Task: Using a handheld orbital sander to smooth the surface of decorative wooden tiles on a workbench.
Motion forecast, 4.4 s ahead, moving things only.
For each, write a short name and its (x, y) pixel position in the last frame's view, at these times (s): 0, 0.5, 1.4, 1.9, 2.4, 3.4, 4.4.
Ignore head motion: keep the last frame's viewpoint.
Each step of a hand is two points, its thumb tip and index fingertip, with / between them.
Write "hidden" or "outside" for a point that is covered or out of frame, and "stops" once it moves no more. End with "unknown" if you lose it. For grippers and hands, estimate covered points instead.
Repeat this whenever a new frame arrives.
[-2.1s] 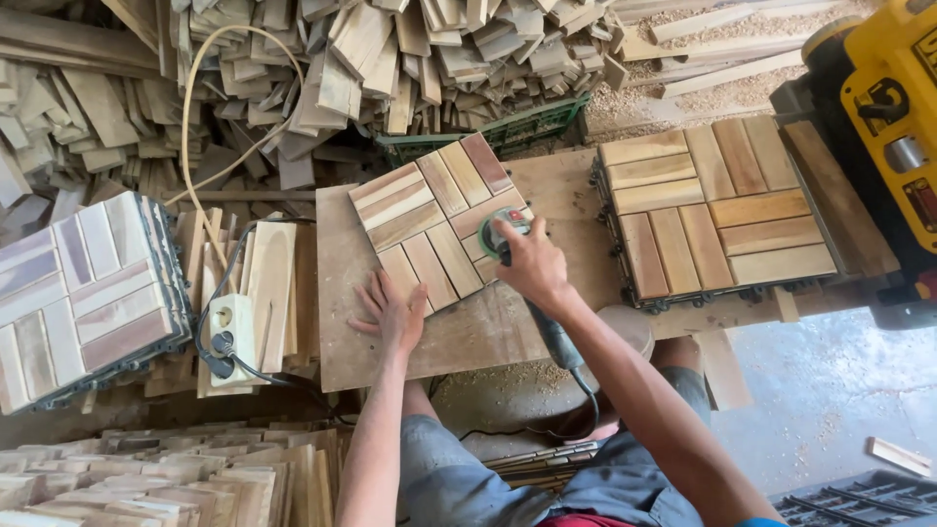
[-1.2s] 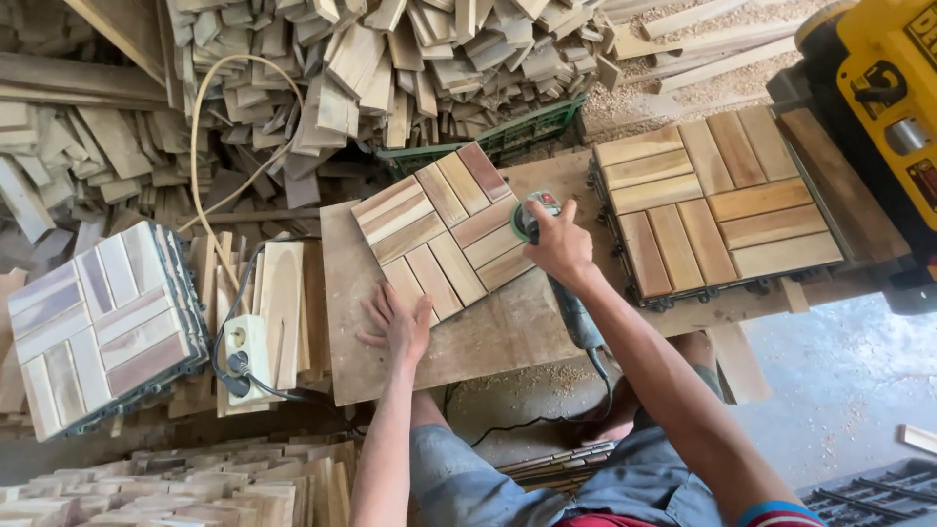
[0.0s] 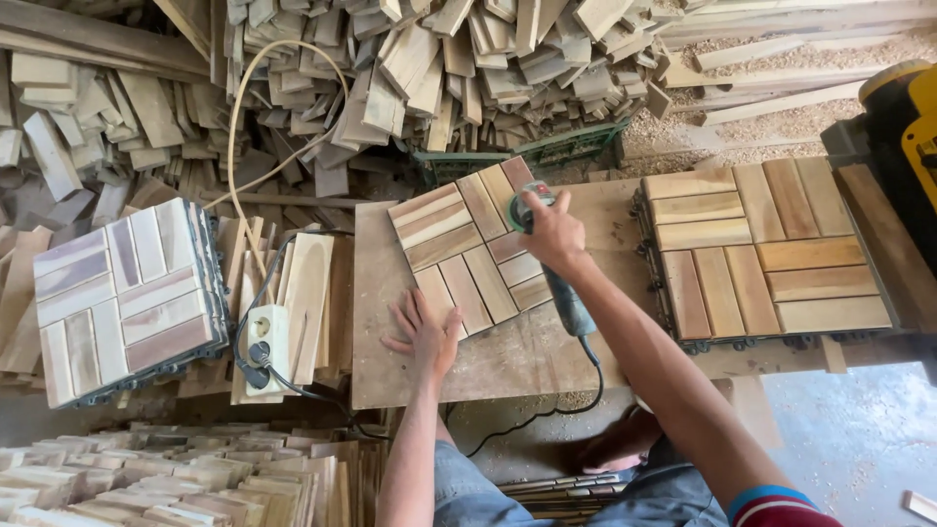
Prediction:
corded handheld sander with green pad: (556, 268) (546, 271) (523, 270) (547, 248) (499, 261) (494, 273) (503, 285)
right hand: (528, 242)/(525, 201) (511, 249)/(508, 206) (491, 251)/(483, 209) (522, 220)/(520, 181) (468, 238)/(457, 198) (460, 256)/(442, 214) (467, 263)/(455, 222)

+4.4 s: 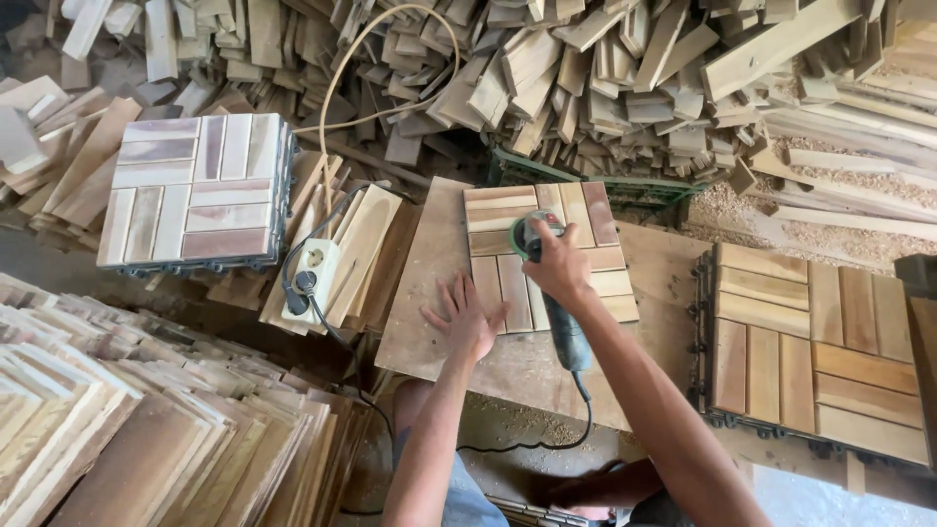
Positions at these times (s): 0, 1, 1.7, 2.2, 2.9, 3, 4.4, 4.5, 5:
corded handheld sander with green pad: (556, 299) (604, 279) (538, 274) (611, 267) (538, 269) (562, 263) (591, 246) (599, 242) (529, 245)
right hand: (529, 266)/(531, 224) (583, 245)/(596, 206) (505, 242)/(512, 201) (593, 232)/(608, 197) (510, 235)/(512, 198) (538, 230)/(543, 194) (569, 206)/(581, 172) (580, 204)/(595, 171) (500, 216)/(502, 176)

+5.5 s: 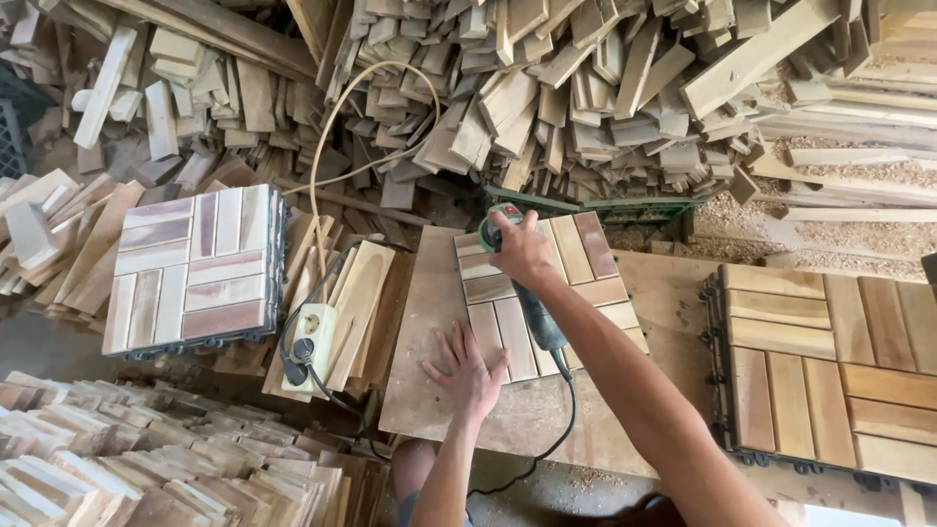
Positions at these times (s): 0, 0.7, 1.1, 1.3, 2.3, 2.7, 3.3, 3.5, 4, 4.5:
corded handheld sander with green pad: (529, 285) (625, 284) (613, 307) (582, 316) (620, 293) (653, 369) (577, 426) (581, 433) (661, 427) (533, 462)
left hand: (507, 353)/(467, 327) (505, 355)/(468, 331) (505, 356)/(466, 331) (505, 355)/(466, 330) (506, 353)/(465, 329) (505, 354)/(466, 330) (474, 345)/(463, 330) (476, 348)/(465, 333) (492, 353)/(469, 334) (443, 356)/(457, 332)
right hand: (494, 261)/(493, 219) (601, 245)/(613, 208) (584, 275)/(590, 234) (550, 293)/(544, 246) (598, 256)/(599, 218) (624, 325)/(630, 282) (539, 395)/(533, 343) (544, 397)/(534, 349) (630, 381)/(640, 335) (495, 431)/(478, 381)

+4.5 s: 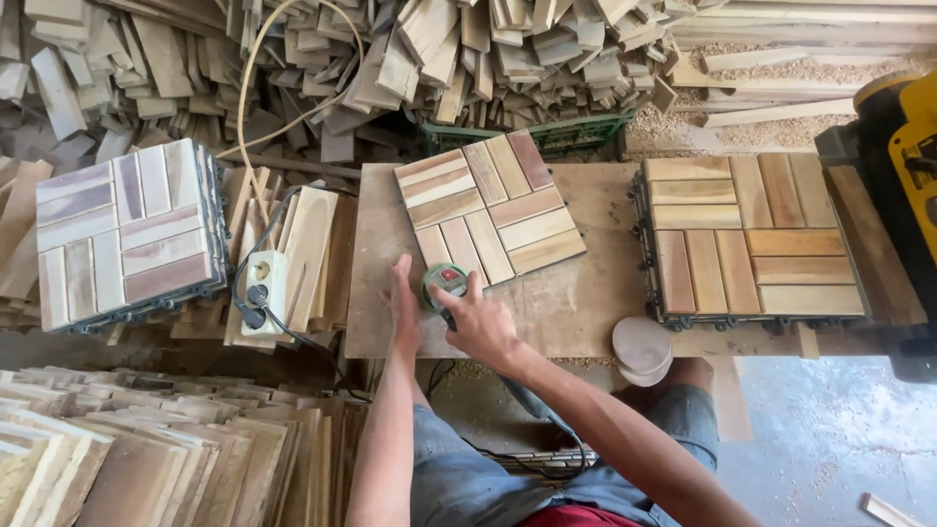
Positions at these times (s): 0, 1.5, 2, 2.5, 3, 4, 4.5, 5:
corded handheld sander with green pad: (492, 351) (511, 309) (583, 281) (485, 306) (576, 264) (530, 267) (536, 262) (492, 273)
left hand: (395, 269)/(408, 250) (418, 269)/(415, 256) (427, 278)/(426, 261) (422, 291)/(412, 264) (442, 281)/(425, 256) (445, 279)/(432, 268) stops
right hand: (455, 331)/(432, 289) (476, 287)/(461, 244) (556, 250)/(560, 206) (447, 281)/(433, 240) (548, 237)/(552, 194) (498, 242)/(491, 199) (506, 238)/(502, 194) (458, 251)/(443, 209)

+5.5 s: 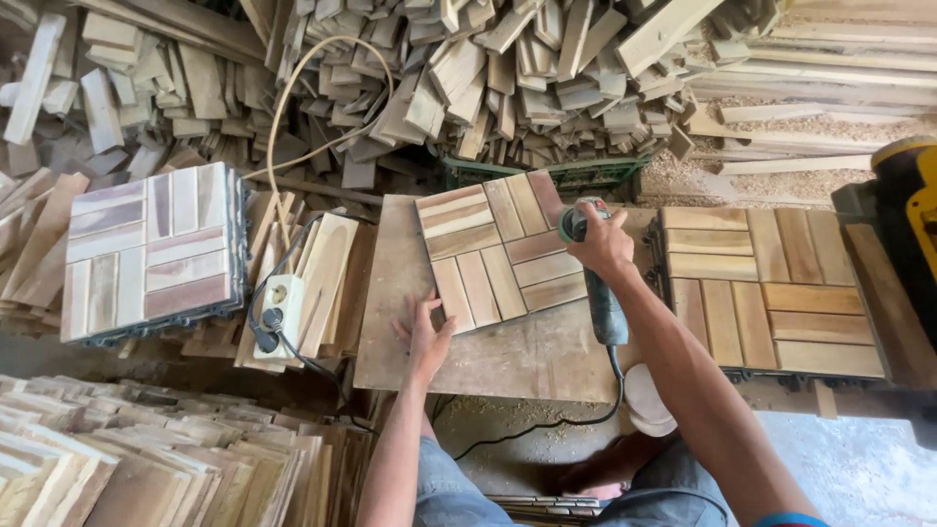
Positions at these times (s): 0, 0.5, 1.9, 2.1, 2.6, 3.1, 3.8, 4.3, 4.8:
corded handheld sander with green pad: (599, 278) (630, 316) (527, 290) (502, 281) (511, 284) (552, 284) (617, 284) (644, 291) (673, 314)
square wooden slat tile: (504, 247) (502, 250) (518, 328) (515, 331) (516, 335) stops
left hand: (455, 316)/(443, 301) (474, 267)/(455, 239) (494, 349)/(457, 319) (492, 350)/(455, 321) (492, 350)/(456, 322) (494, 351)/(458, 322) (494, 350)/(459, 324) (493, 340)/(459, 307) (492, 331)/(466, 264)
right hand: (570, 250)/(578, 208) (608, 279)/(628, 234) (479, 273)/(473, 233) (451, 272)/(439, 229) (456, 276)/(447, 231) (503, 267)/(496, 224) (574, 262)/(572, 221) (599, 262)/(602, 224) (620, 285)/(626, 241)

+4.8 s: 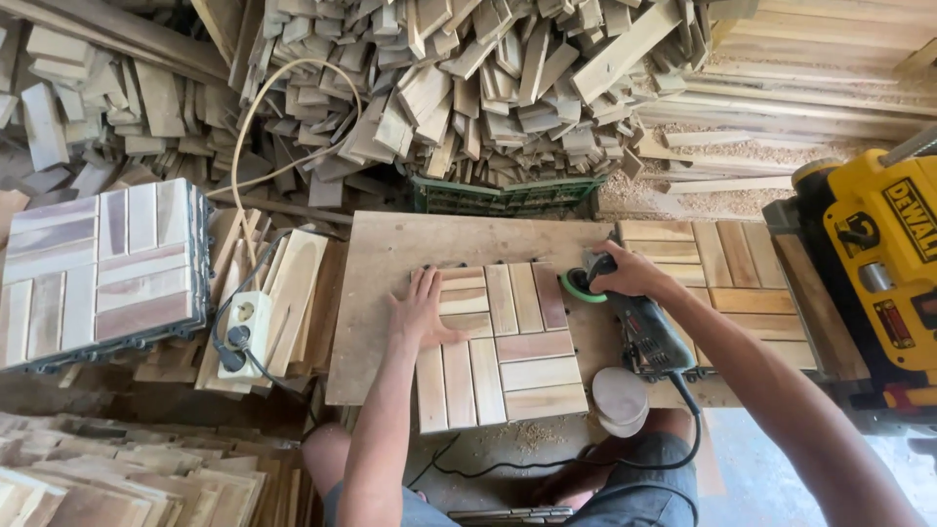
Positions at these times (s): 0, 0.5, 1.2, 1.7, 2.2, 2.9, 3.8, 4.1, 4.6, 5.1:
corded handheld sander with green pad: (634, 318) (620, 306) (514, 305) (497, 313) (561, 317) (625, 314) (617, 322) (538, 320) (465, 293) (498, 290)
square wooden slat tile: (496, 341) (491, 337) (503, 359) (501, 359) (503, 361) (507, 363) (455, 336) (491, 340) (489, 332) (493, 329)
left hand: (467, 340)/(440, 275) (456, 337)/(422, 271) (461, 407)/(427, 402) (465, 384)/(429, 358) (459, 375)/(427, 351) (483, 388)/(447, 336) (414, 369)/(367, 366) (462, 388)/(415, 369) (469, 360)/(436, 332) (472, 357)/(437, 330)
right hand: (585, 292)/(589, 252) (562, 282)/(566, 242) (460, 298)/(452, 252) (444, 303)/(434, 261) (513, 298)/(506, 257) (579, 290)/(582, 250) (564, 298)/(563, 253) (482, 304)/(474, 260) (418, 282)/(407, 240) (454, 270)/(442, 234)

